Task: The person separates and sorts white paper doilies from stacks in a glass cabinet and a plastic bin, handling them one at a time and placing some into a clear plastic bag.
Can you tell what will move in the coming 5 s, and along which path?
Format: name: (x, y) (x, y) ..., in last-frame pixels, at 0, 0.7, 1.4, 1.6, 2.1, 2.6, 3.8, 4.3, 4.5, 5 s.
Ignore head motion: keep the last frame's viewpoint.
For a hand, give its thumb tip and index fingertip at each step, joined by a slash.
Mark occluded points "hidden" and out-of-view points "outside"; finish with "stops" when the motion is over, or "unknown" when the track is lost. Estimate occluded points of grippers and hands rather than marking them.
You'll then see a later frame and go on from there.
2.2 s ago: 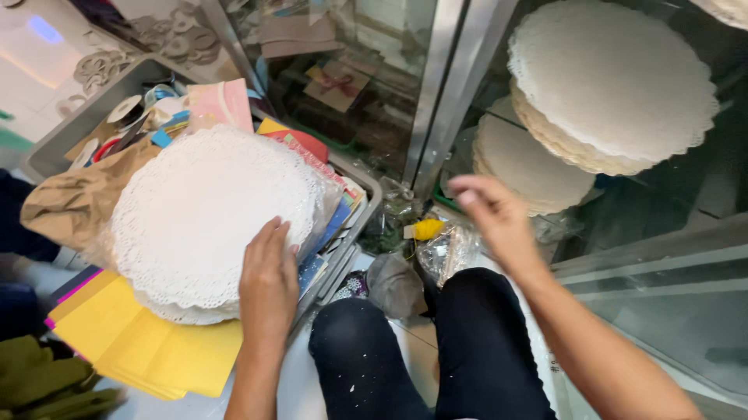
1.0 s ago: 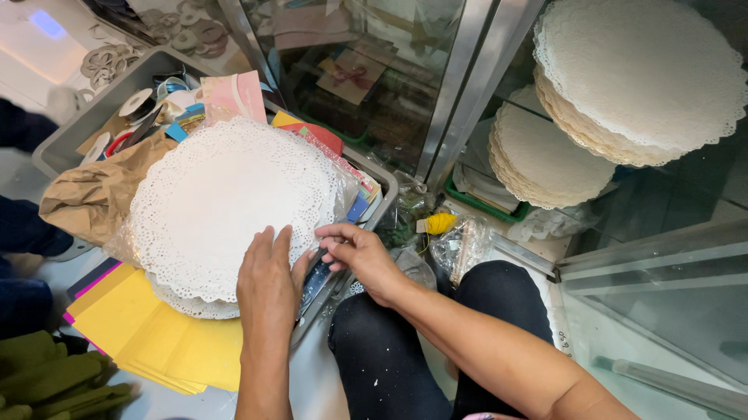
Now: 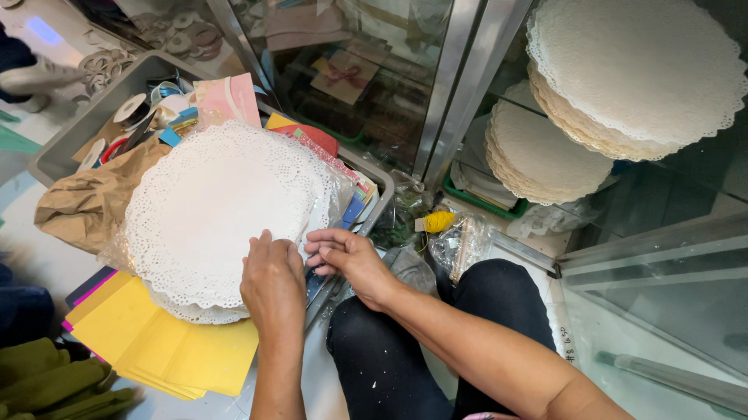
white paper doily: (220, 215) (215, 214) (213, 215) (214, 214) (212, 215) (194, 199) (388, 206) (573, 153) (627, 109) (631, 72)
left hand: (291, 248)/(289, 246) (290, 261)/(292, 245) (292, 251)/(291, 245) (292, 250)/(292, 244) (284, 247)/(288, 243) (213, 229)/(221, 225) (263, 169)/(265, 161) (490, 117)/(478, 80) (542, 89)/(540, 61) (564, 83)/(556, 61)
right hand: (321, 251)/(308, 236) (303, 260)/(300, 243) (307, 255)/(299, 237) (307, 255)/(298, 237) (314, 251)/(317, 213) (310, 254)/(298, 235) (518, 236)/(504, 205) (687, 154)/(694, 128) (736, 106)/(747, 84) (719, 88)/outside

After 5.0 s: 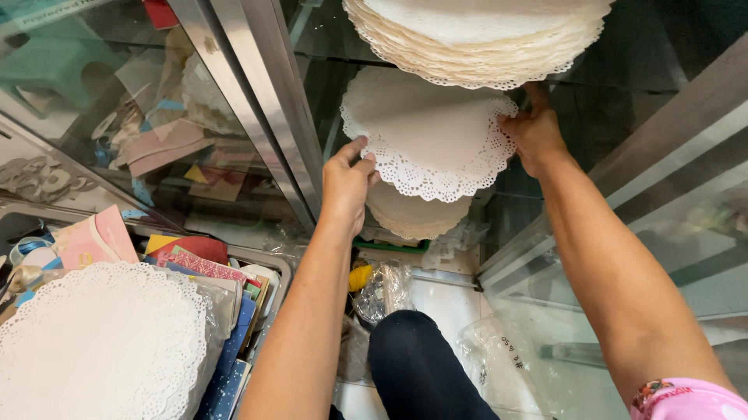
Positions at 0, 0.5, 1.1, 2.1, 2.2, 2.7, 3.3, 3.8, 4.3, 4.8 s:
white paper doily: (429, 126) (430, 120) (434, 113) (438, 108) stops
white paper doily: (96, 350) (96, 350) (96, 350) (96, 350) (96, 350) (99, 363) (96, 366) (103, 365) (78, 370) (109, 381)
left hand: (371, 154)/(363, 136) (337, 192)/(332, 174) (141, 384)/(124, 355) (195, 387)/(162, 363) (196, 388)/(162, 364) (183, 379)/(160, 359) (151, 396)/(144, 381) (171, 398)/(161, 380) (112, 398)/(100, 395) outside
right hand: (503, 116)/(520, 87) (490, 107)/(494, 90) (459, 142)/(456, 105) (209, 344)/(216, 338) (212, 344)/(214, 340) (196, 350)/(196, 347) (193, 340)/(186, 356) (204, 361)/(199, 346) (206, 355)/(204, 338) (210, 340)/(217, 312)

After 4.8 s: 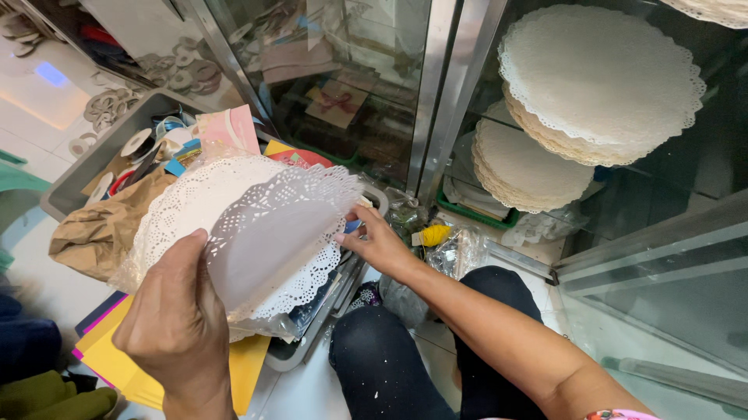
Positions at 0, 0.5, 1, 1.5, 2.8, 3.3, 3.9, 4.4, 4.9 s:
white paper doily: (271, 237) (359, 228) (558, 142) (612, 89) (603, 80) stops
white paper doily: (199, 210) (199, 210) (199, 210) (199, 210) (199, 210) (199, 210) (222, 244) (219, 243) (244, 246)
left hand: (190, 241)/(195, 237) (263, 205)/(253, 184) (485, 145)/(485, 117) (541, 95)/(534, 64) (325, 293)/(307, 252) (309, 288)/(302, 276) (253, 277)/(254, 274) (247, 277)/(247, 275) (294, 287)/(289, 273)
right hand: (337, 236)/(340, 216) (461, 234)/(455, 190) (659, 136)/(662, 111) (708, 84)/(722, 60) (449, 206)/(438, 191) (338, 266)/(326, 256) (334, 267)/(324, 257) (317, 264)/(304, 249) (316, 257)/(303, 253)

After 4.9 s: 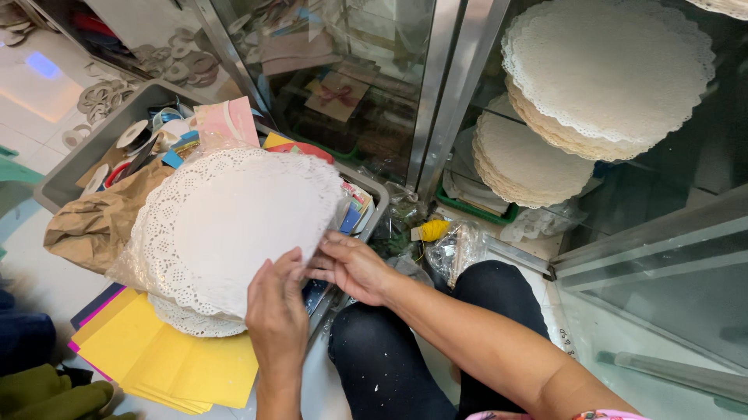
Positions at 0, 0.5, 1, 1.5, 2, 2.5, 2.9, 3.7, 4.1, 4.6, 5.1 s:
white paper doily: (249, 228) (250, 238) (264, 248) (291, 244) (465, 172) (606, 93) (581, 84) (612, 78) (608, 70) (594, 77) (594, 77)
left hand: (297, 273)/(293, 258) (135, 285)/(130, 291) (170, 287)/(171, 286) (224, 281)/(190, 266) (389, 229)/(372, 196) (536, 131)/(524, 96) (554, 138)/(553, 94) (389, 221)/(377, 190) (276, 287)/(258, 256) (299, 286)/(281, 255) (299, 287)/(288, 284)
right hand: (318, 245)/(305, 241) (335, 227)/(329, 198) (338, 235)/(338, 218) (355, 227)/(359, 168) (565, 164)/(555, 112) (688, 90)/(701, 53) (667, 87)/(681, 70) (562, 107)/(562, 75) (591, 96)/(602, 72) (501, 148)/(501, 119) (331, 249)/(326, 244)

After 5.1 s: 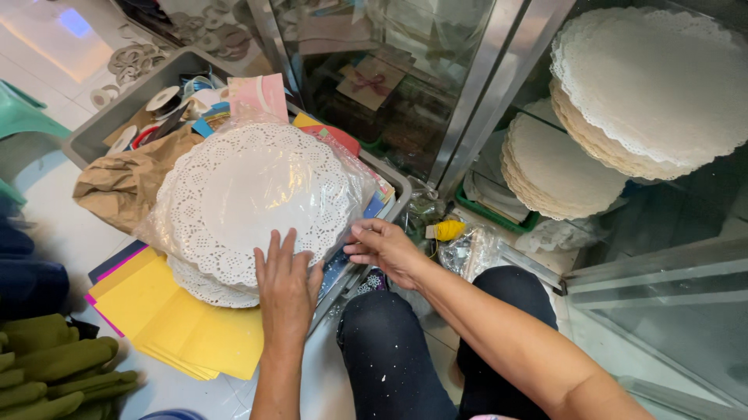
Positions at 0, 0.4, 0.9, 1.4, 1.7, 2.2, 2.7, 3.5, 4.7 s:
clear plastic pack of doilies: (255, 203) (253, 196) (217, 157) (90, 131) (236, 208) (255, 220) (259, 218) (256, 219) (307, 198)
left hand: (319, 263)/(309, 259) (325, 256)/(308, 249) (178, 228)/(176, 199) outside (162, 257)/(158, 237) (173, 294)/(180, 295) (185, 320)/(181, 318) (183, 303)/(190, 304) (277, 257)/(281, 263)
right hand: (355, 230)/(348, 225) (337, 202)/(341, 206) (317, 183)/(306, 180) (342, 185)/(333, 159) (342, 210)/(343, 183) (351, 223)/(356, 226) (355, 215)/(358, 222) (364, 232)/(362, 227) (276, 224)/(277, 222)

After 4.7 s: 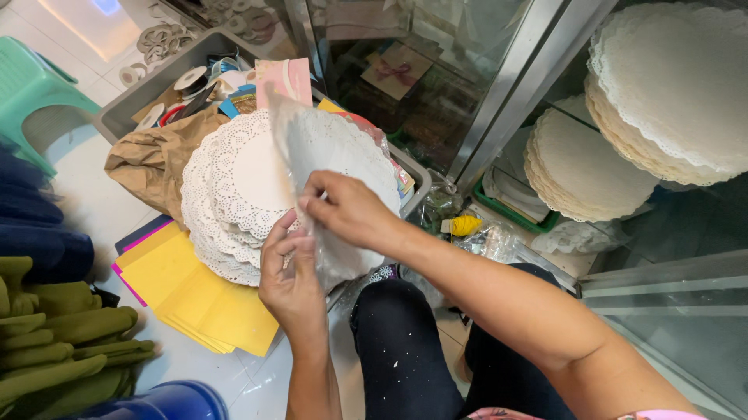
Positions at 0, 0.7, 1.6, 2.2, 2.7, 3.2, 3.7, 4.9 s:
clear plastic pack of doilies: (333, 181) (358, 169) (360, 179) (387, 186) (405, 177) (405, 182) (398, 190) (426, 188)
left hand: (307, 235)/(310, 241) (353, 234)/(331, 203) (346, 239)/(333, 214) (370, 235)/(352, 212) (386, 237)/(362, 203) (385, 242)/(363, 203) (391, 233)/(366, 202) (388, 235)/(380, 190)
right hand: (306, 203)/(306, 202) (356, 195)/(357, 201) (358, 239)/(365, 236) (373, 232)/(379, 238) (380, 238)/(389, 242) (377, 250)/(388, 257) (385, 245)/(397, 253) (412, 229)/(415, 239)

